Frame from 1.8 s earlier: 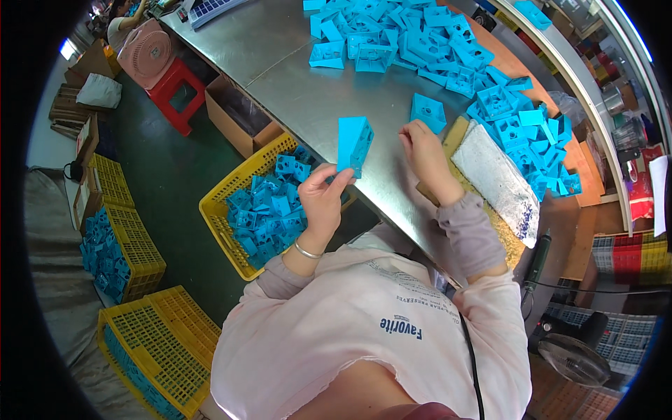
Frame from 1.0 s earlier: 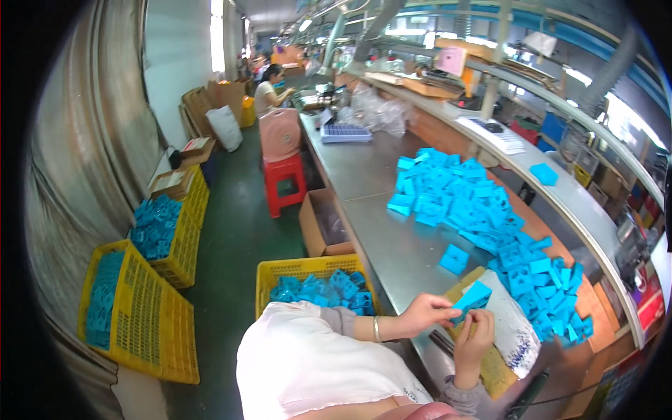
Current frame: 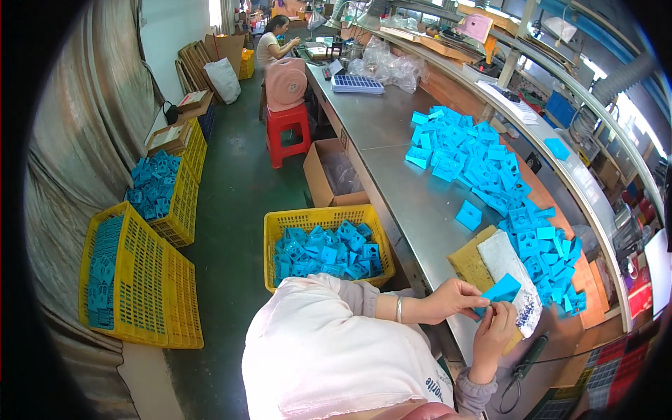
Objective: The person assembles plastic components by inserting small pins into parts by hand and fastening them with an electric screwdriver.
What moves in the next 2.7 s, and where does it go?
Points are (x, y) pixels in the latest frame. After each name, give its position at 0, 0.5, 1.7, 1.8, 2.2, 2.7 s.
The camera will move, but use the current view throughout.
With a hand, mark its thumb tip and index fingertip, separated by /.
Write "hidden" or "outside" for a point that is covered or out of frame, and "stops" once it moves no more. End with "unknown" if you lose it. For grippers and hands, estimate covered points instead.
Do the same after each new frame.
blue plastic wedge-shaped housing: (501, 291) (484, 274) (483, 262) (479, 263) (467, 270) (451, 257)
left hand: (485, 299)/(487, 303) (467, 288)/(469, 290) (471, 279)/(470, 281) (467, 279)/(467, 281) (455, 287)/(454, 287) (441, 279)/(440, 276)
right hand: (490, 308)/(494, 308) (475, 291)/(475, 297) (475, 280)/(477, 285) (473, 282)/(475, 284) (462, 290)/(462, 295) (454, 278)/(456, 281)

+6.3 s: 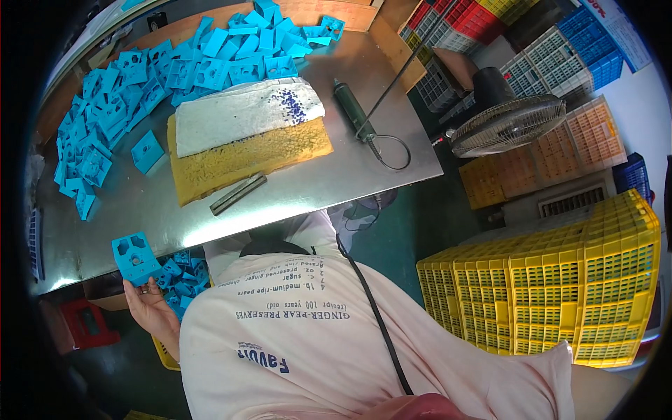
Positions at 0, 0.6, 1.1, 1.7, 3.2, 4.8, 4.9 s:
blue plastic wedge-shaped housing: (135, 257) (91, 224) hidden (42, 229) (110, 244) (150, 229) (149, 230)
left hand: (123, 286)/(126, 270) (91, 252)/(88, 237) unknown

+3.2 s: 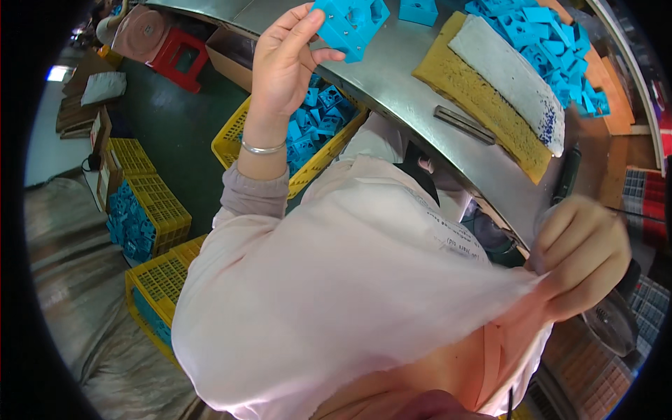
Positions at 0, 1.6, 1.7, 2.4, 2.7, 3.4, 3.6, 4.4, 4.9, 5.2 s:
blue plastic wedge-shaped housing: (351, 23) (427, 67) (424, 66) (452, 80) (481, 86) (510, 118) (508, 125) (484, 139) (460, 150) (461, 141)
dark green electric screwdriver: (567, 175) (567, 175) (567, 175) (567, 175) (567, 175) (567, 175) (567, 175) (567, 175) (572, 159) (585, 186)
left hand: (305, 15)/(328, 5) (427, 24)/(438, 12) (421, 23)/(433, 11) (427, 65)/(439, 65) (448, 65)/(464, 68) (463, 117)/(463, 99) (476, 123)/(484, 100) (446, 158)/(455, 151) (433, 173)/(437, 165) (438, 163)/(440, 154)
right hand: (557, 314)/(545, 315) (359, 144)/(364, 137) (368, 149)/(372, 142) (482, 152)/(483, 144) (488, 139)/(514, 118) (507, 148)/(511, 131) (505, 151)/(507, 133) (552, 156)/(536, 140) (578, 183)/(575, 169) (595, 183)/(586, 167)

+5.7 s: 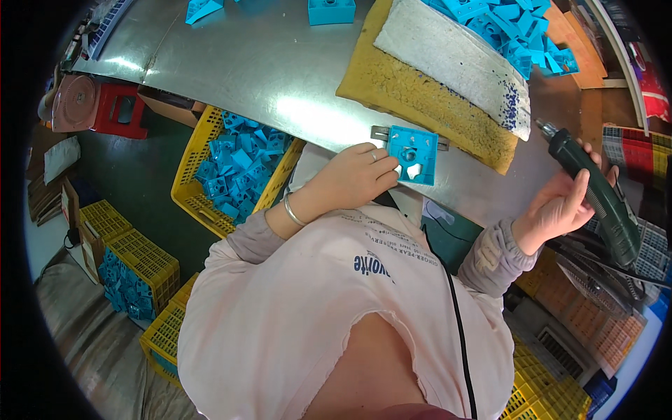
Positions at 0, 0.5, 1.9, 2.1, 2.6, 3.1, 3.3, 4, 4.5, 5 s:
dark green electric screwdriver: (593, 191) (521, 160) (475, 78) (478, 84) (497, 136) (486, 115) (481, 106) (507, 135) (508, 145) (496, 113)
left hand: (385, 184)/(387, 179) (381, 186)/(384, 180) (402, 180)/(404, 126) stops
right hand: (587, 174)/(610, 168) (556, 201)/(521, 107) (464, 71)/(459, 53) (516, 96)/(466, 53) (554, 184)/(478, 87) (548, 159)/(449, 80) (541, 149)/(440, 71) (554, 187)/(498, 91) (556, 195)/(497, 97) (549, 157)/(464, 71)

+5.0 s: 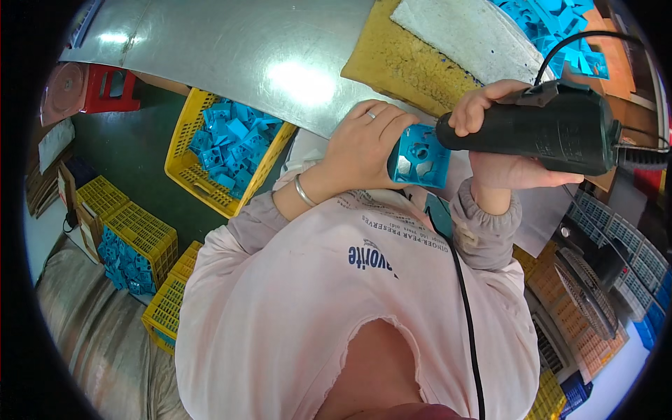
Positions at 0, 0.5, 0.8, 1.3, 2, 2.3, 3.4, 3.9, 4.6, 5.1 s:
blue plastic wedge-shaped housing: (420, 155) (420, 155) (420, 154) (419, 154) (421, 155) (422, 154) (392, 33) (246, 79) hidden hidden
dark green electric screwdriver: (530, 128) (548, 156) (549, 165) (547, 178) (540, 145) (547, 151) (549, 118) (550, 116) (546, 116) (577, 170)
left hand: (413, 171)/(417, 120) (410, 171)/(417, 121) (409, 172)/(417, 122) (409, 171)/(417, 122) (412, 172)/(419, 120) (391, 176)/(416, 145) (313, 25)/(316, 45) (208, 72)/(225, 57) (243, 91)/(232, 43) (457, 103)/(453, 91)
right hand: (578, 199)/(506, 74) (582, 217)/(545, 99) (577, 228)/(551, 116) (573, 241)/(551, 129) (579, 217)/(514, 88) (581, 214)/(541, 97) (553, 126)/(547, 83) (532, 93)/(535, 80) (530, 96)/(537, 78) (569, 138)/(580, 115)

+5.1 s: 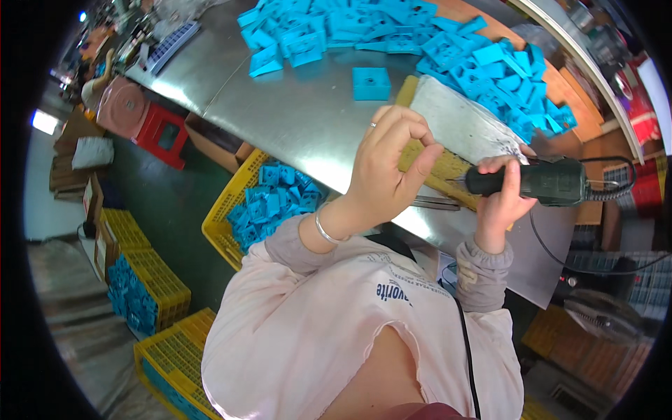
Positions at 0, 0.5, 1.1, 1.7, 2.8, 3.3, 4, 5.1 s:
dark green electric screwdriver: (528, 182) (534, 195) (577, 230) (572, 231) (558, 234) (531, 227) (516, 223) (513, 215)
blue plastic wedge-shaped housing: hidden hidden hidden hidden (449, 52) (448, 52) (411, 175) (433, 214)
left hand: (428, 146)/(425, 139) (492, 173)/(493, 168) (466, 166)/(467, 161) (506, 253)/(543, 212) (447, 48)/(451, 45) (444, 39)/(449, 34) (391, 154)/(387, 155) (417, 206)/(405, 213)
right hand: (512, 162)/(520, 146) (511, 176)/(525, 157) (597, 250)/(591, 218) (589, 252)/(586, 232) (570, 233)/(566, 212) (521, 219)/(528, 200) (509, 226)/(508, 189) (528, 250)/(510, 176)

